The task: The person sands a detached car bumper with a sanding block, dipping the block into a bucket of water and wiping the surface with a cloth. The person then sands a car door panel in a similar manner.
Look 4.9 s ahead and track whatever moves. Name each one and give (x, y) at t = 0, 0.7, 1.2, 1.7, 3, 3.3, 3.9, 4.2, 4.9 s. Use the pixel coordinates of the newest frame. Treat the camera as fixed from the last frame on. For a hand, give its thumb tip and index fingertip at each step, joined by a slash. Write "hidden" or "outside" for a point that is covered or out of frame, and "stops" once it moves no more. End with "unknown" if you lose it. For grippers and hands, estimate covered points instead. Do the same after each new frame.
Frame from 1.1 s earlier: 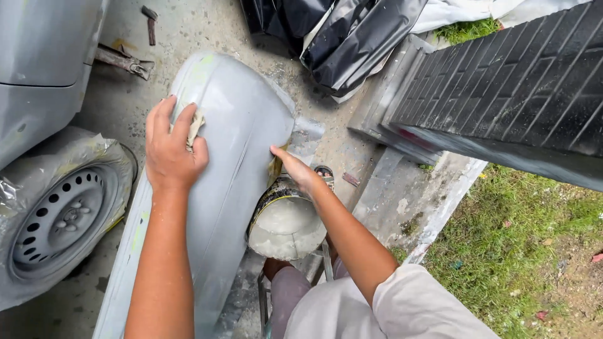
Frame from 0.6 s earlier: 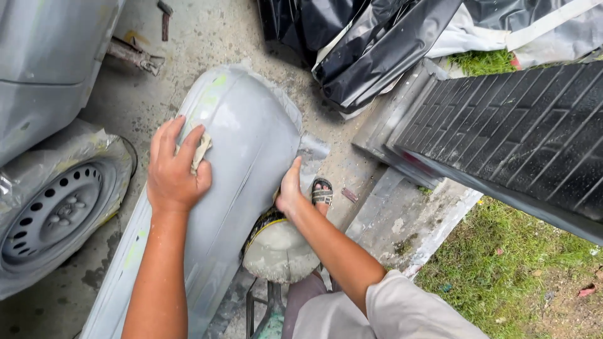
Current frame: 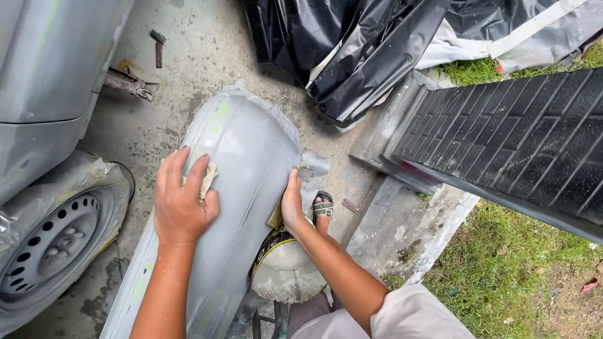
yellow-brown sanding block: (276, 216) (280, 207) (286, 201) (296, 196) hidden hidden (266, 206) (250, 164) (257, 125)
crumpled beige cloth: (207, 181) (208, 179) (210, 180) (203, 177) outside outside (176, 200) (189, 108) (196, 114)
left hand: (205, 187)/(205, 157) (202, 187)/(204, 159) (206, 188)/(208, 161) (200, 181)/(198, 155) outside/(241, 333) outside (188, 195)/(171, 191) (195, 104)/(183, 101) (194, 115)/(191, 110)
right hand: (296, 164)/(297, 174) (300, 149)/(296, 161) (307, 148)/(296, 162) (289, 170)/(289, 172) (295, 264)/(284, 259) (288, 252)/(285, 243) (269, 201)/(263, 204) (273, 174)/(242, 142) (267, 149)/(246, 131)

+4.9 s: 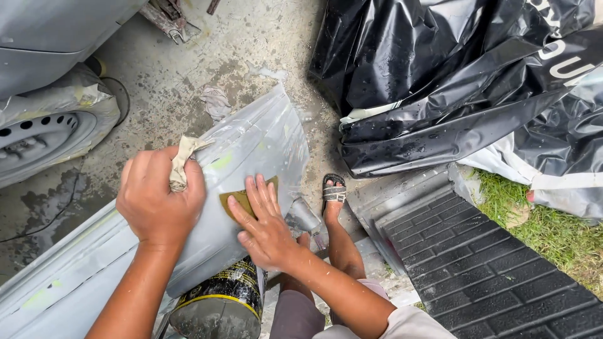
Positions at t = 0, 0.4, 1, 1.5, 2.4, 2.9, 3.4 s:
yellow-brown sanding block: (247, 200) (271, 172) (276, 143) (270, 159) (269, 156) (287, 155) (284, 162)
crumpled beige cloth: (184, 160) (207, 165) (201, 155) (199, 161) (202, 158) (215, 189) hidden
left hand: (180, 160)/(180, 153) (223, 165)/(202, 155) (206, 153)/(197, 147) (198, 161)/(195, 150) (195, 164)/(191, 153) (213, 180)/(215, 172) unknown
right hand: (242, 234)/(231, 201) (278, 163)/(262, 141) (276, 145)/(265, 124) (267, 158)/(254, 138) (270, 164)/(261, 142) (286, 160)/(275, 150) (287, 168)/(271, 146)

